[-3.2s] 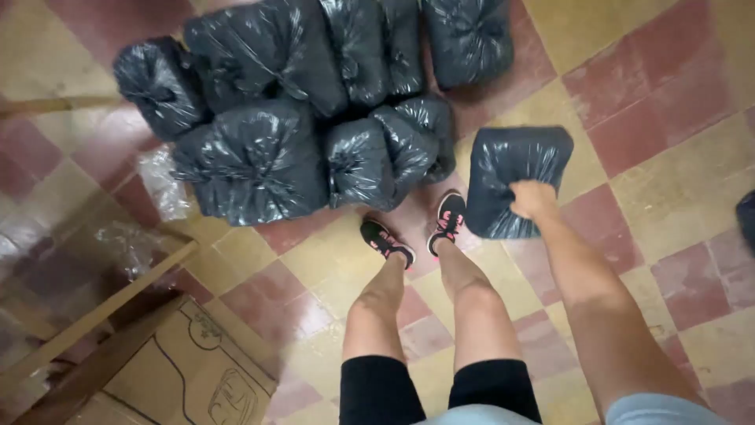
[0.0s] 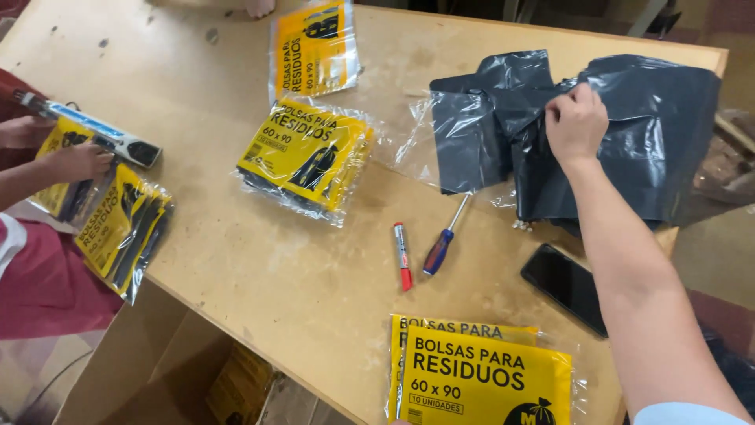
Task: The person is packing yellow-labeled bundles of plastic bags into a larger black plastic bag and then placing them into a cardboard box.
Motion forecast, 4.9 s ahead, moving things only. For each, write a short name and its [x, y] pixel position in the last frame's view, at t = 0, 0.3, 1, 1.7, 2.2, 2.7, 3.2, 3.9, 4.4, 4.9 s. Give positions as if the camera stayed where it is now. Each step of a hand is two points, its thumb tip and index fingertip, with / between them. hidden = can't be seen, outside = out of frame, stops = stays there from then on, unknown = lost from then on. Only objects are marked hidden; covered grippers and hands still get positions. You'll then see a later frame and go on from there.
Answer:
large black plastic bag: [625, 124] [601, 95] [359, 364] outside [130, 420] [197, 395] [211, 353] [200, 335] [316, 404] [329, 383]
right hand: [553, 105]/[554, 109] [622, 18]/[623, 28] outside [134, 399]/[131, 382] [169, 419]/[182, 398] [243, 327]/[256, 324] [288, 287]/[300, 278] [255, 390]/[298, 379] [391, 388]/[377, 351] outside/[452, 365]

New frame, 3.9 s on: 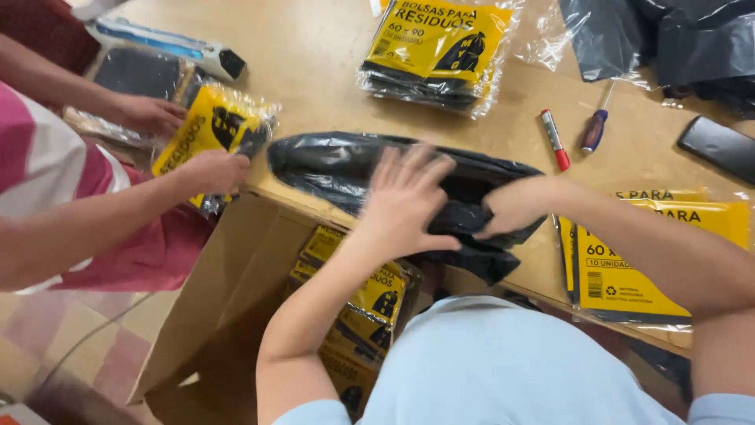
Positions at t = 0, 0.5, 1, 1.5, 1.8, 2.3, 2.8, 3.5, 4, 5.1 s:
large black plastic bag: [407, 195] [557, 232] [537, 232] [508, 212] [504, 203] [484, 178] [489, 181] [483, 198] [495, 194] [459, 175]
left hand: [464, 242]/[436, 199] [388, 207]/[406, 193] [360, 181]/[361, 164] [359, 159]/[374, 200] [424, 249]/[412, 240] [442, 219]/[443, 198] [429, 222]/[436, 203] [435, 218]/[432, 190] [467, 158]/[450, 157] [394, 40]/[387, 62]
right hand: [473, 239]/[500, 234] [662, 187]/[616, 174] [670, 257]/[630, 218] [591, 220]/[643, 269] [554, 258]/[571, 223] [513, 249]/[520, 209] [528, 239]/[526, 215] [530, 251]/[523, 206] [535, 127]/[539, 114] [469, 18]/[488, 50]

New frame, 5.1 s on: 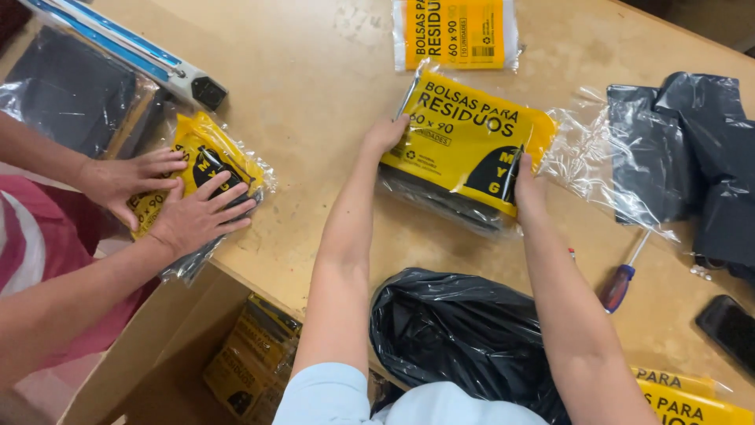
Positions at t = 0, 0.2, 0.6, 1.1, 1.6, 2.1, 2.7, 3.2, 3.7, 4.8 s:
thick stack of yellow-labeled bag packs: [466, 144] [464, 156] [469, 198] [471, 222] [477, 221] [474, 217] [478, 231] stops
left hand: [415, 116]/[400, 128] [419, 133]/[399, 143] [427, 193]/[400, 200] [414, 219]/[393, 214] [426, 214]/[411, 212] [409, 193]/[398, 194] [461, 240]/[454, 232] [425, 225]/[409, 225] [423, 219]/[402, 218] [447, 223]/[417, 213]
right hand: [515, 145]/[525, 172] [519, 148]/[512, 175] [537, 181]/[544, 196] [542, 217]/[538, 231] [532, 219]/[554, 217] [529, 222]/[548, 215] [546, 223]/[577, 200] [531, 211]/[547, 201] [537, 233]/[558, 223] [515, 227]/[522, 230]

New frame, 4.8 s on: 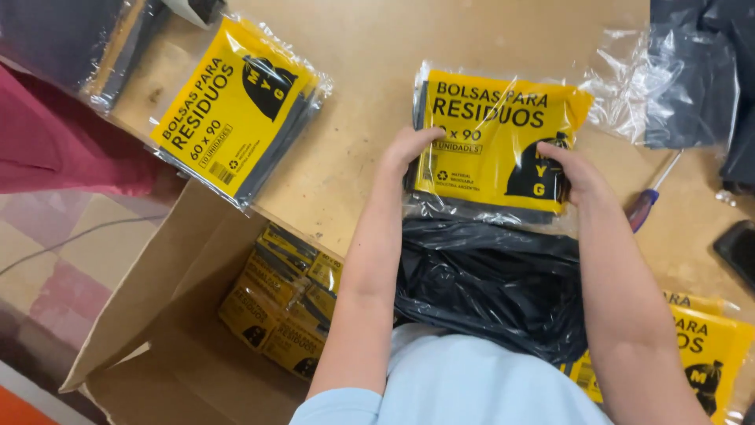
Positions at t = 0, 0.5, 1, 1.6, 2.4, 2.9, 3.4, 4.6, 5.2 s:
large black plastic bag: [490, 286] [490, 286] [490, 286] [417, 323] [413, 280] [411, 268] [503, 240] [453, 204] [458, 228]
thick stack of yellow-labeled bag packs: [498, 144] [593, 192] [628, 407] [591, 403] outside [568, 383] [572, 412] outside outside
left hand: [465, 133]/[431, 131] [448, 120]/[421, 95] [475, 279]/[447, 251] [450, 331]/[413, 338] [387, 199]/[384, 200] [392, 174]/[390, 178] [664, 269]/[688, 274] [468, 348]/[465, 328] [469, 358]/[471, 337]
right hand: [534, 143]/[539, 151] [599, 130]/[611, 90] [537, 302]/[542, 281] [538, 286]/[545, 265] [533, 306]/[539, 279] [532, 300]/[537, 271] [543, 285]/[543, 260] [500, 263]/[514, 244] [560, 211]/[561, 223]

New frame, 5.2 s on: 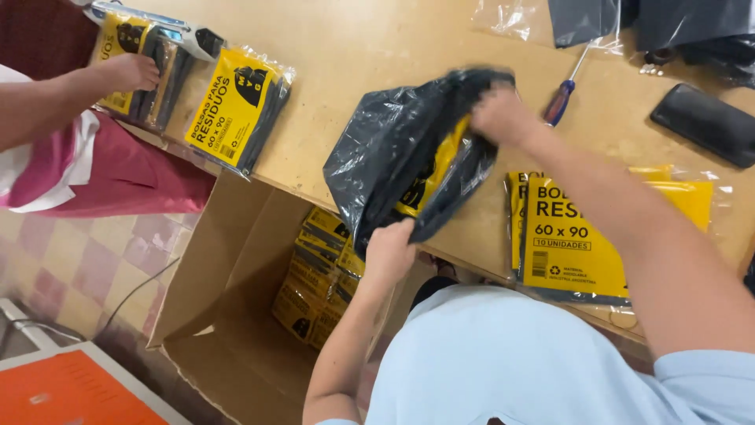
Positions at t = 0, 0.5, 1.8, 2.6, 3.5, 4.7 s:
large black plastic bag: [413, 159] [406, 129] [474, 59] [450, 77] stops
thick stack of yellow-labeled bag packs: [434, 171] [434, 171] outside hidden hidden hidden
thin stack of yellow-labeled bag packs: [608, 236] [608, 236] [608, 236] [582, 229] [580, 242] [540, 239]
left hand: [412, 247]/[413, 231] [449, 178]/[459, 179] [358, 27]/[363, 22] [517, 229]/[506, 226] [505, 223]/[498, 212] [292, 380]/[291, 381]
right hand: [480, 113]/[483, 122] [466, 118]/[451, 117] unknown

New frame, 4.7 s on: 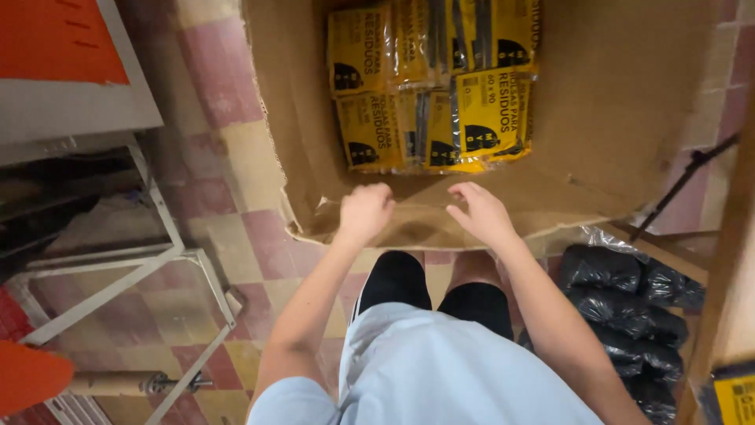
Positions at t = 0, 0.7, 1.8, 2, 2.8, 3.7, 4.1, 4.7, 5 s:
stack of yellow-labeled bag packs: [407, 45] [392, 37] [378, 31] [376, 32] [458, 221] [654, 389] outside outside outside
left hand: [387, 201]/[381, 197] [288, 163]/[275, 150] unknown
right hand: [450, 209]/[452, 192] [389, 85]/[407, 76] [353, 69]/[363, 67] [362, 73]/[384, 62] [471, 284]/[455, 258] outside outside outside outside

